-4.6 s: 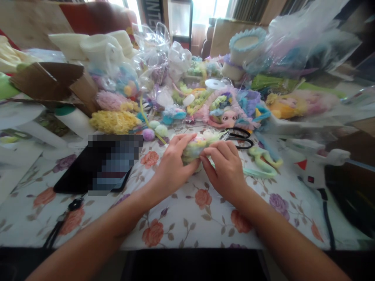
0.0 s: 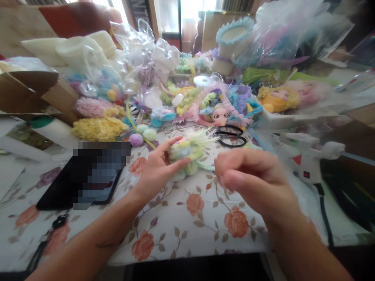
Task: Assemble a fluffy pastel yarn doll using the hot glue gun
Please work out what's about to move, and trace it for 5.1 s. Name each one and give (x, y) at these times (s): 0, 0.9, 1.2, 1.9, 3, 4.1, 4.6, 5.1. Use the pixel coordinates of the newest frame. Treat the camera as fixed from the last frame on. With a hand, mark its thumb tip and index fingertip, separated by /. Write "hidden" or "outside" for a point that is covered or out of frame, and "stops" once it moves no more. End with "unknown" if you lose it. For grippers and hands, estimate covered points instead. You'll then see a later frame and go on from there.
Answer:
fluffy pastel green yarn doll: (189, 152) (191, 150) (191, 149) (189, 144) (197, 152) (194, 153) (188, 147) (192, 150)
left hand: (191, 158)/(182, 137) (187, 163)/(184, 137) (190, 159)/(185, 136) (182, 152)/(177, 129) (192, 166)/(189, 138) (192, 164)/(187, 143) (184, 159)/(179, 136) (190, 162)/(184, 139)

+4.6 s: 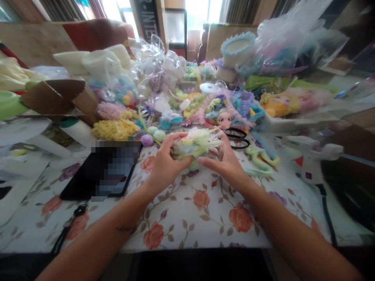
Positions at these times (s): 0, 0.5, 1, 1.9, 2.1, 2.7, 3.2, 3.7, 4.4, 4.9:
left hand: (192, 157)/(187, 136) (197, 160)/(192, 139) (201, 159)/(192, 140) unknown
right hand: (197, 159)/(213, 124) (196, 158)/(209, 129) (205, 153)/(218, 124) (198, 167)/(192, 152) (200, 165)/(194, 149) (198, 166)/(192, 148) (199, 165)/(192, 151) (200, 166)/(193, 152) (202, 168)/(196, 163) (195, 160)/(206, 133)

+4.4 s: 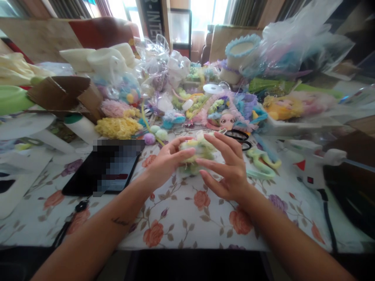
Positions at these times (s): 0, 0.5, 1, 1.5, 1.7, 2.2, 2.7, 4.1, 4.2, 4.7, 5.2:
fluffy pastel green yarn doll: (196, 151) (199, 142) (203, 145) (202, 152) (203, 156) (198, 158) (196, 161) (202, 146) (204, 146) (200, 154) (197, 156)
left hand: (195, 150)/(194, 139) (191, 147)/(190, 136) (194, 151)/(195, 136) (190, 149)/(199, 144) (193, 152)/(202, 146) (204, 165)/(200, 152) (198, 152)/(193, 150) (193, 144)/(188, 139) (200, 153)/(191, 138) (205, 160)/(202, 146) (199, 151)/(197, 146)
right hand: (204, 168)/(198, 163) (197, 161)/(208, 134) (201, 160)/(204, 143) (200, 167)/(201, 145) (200, 171)/(200, 148) (195, 174)/(195, 157) (195, 172)/(195, 156) (203, 152)/(206, 145) (204, 153)/(207, 144) (200, 163)/(204, 149) (215, 145)/(219, 135)

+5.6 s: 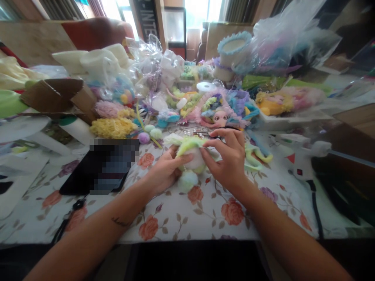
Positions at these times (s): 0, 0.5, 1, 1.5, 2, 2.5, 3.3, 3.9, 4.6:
fluffy pastel green yarn doll: (190, 153) (186, 146) (189, 150) (191, 152) (191, 152) (189, 154) (186, 154) (184, 151) (189, 156)
left hand: (196, 152)/(191, 144) (188, 154)/(180, 149) (194, 159)/(194, 147) (194, 153)/(196, 147) (194, 163)/(194, 151) (191, 152)/(194, 154) (194, 162)/(191, 157) (191, 164)/(189, 160) (199, 163)/(202, 163)
right hand: (205, 146)/(204, 148) (195, 166)/(193, 173) (195, 159)/(192, 152) (199, 150)/(202, 157) (198, 153)/(198, 154) (200, 160)/(196, 162) (194, 157)/(194, 155) (195, 157)/(189, 163) (200, 171)/(200, 174)

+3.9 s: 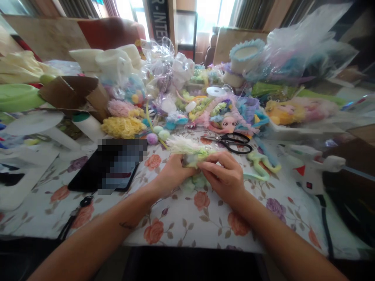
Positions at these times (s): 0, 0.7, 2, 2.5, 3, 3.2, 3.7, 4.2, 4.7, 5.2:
fluffy pastel green yarn doll: (193, 156) (199, 161) (199, 164) (200, 164) (197, 162) stops
left hand: (199, 169)/(196, 165) (209, 169)/(211, 170) (209, 172)/(210, 165) (210, 170)/(211, 160) (209, 169)/(211, 161) (209, 169)/(210, 160) (203, 162)/(206, 161) (205, 158)/(206, 159) (208, 166)/(209, 161) (205, 162)/(204, 166)
right hand: (205, 164)/(198, 169) (210, 178)/(209, 181) (214, 173)/(211, 175) (214, 172)/(210, 175) (212, 172)/(205, 170) (211, 172)/(204, 168) (209, 174)/(204, 164) (213, 171)/(213, 170) (210, 172)/(209, 177) (209, 175)/(210, 180)

